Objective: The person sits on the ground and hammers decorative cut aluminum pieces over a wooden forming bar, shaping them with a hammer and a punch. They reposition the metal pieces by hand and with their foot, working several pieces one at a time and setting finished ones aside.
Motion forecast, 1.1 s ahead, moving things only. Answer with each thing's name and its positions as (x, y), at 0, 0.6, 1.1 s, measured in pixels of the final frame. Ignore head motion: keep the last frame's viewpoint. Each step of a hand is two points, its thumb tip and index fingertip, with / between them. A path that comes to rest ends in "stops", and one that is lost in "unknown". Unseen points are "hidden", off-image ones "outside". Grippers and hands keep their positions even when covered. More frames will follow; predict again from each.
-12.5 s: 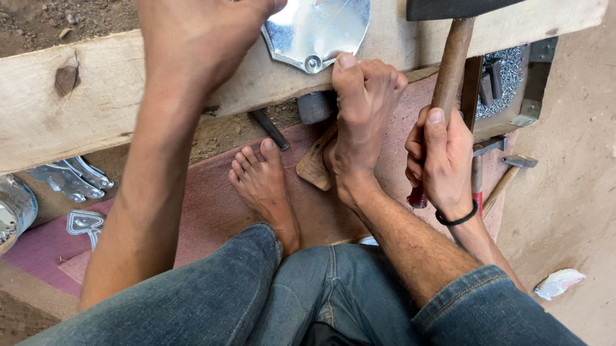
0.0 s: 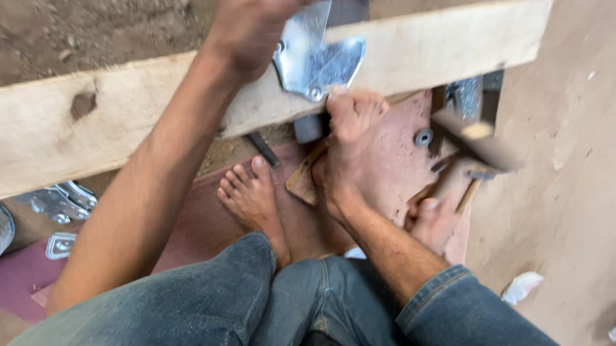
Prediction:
wooden-handled hammer with red grip end: (458, 171) (416, 176) (417, 169)
heart-shaped aluminum piece: hidden (322, 26) outside
right hand: (347, 121)/(344, 108) (333, 104)/(333, 101) (328, 92)/(332, 81)

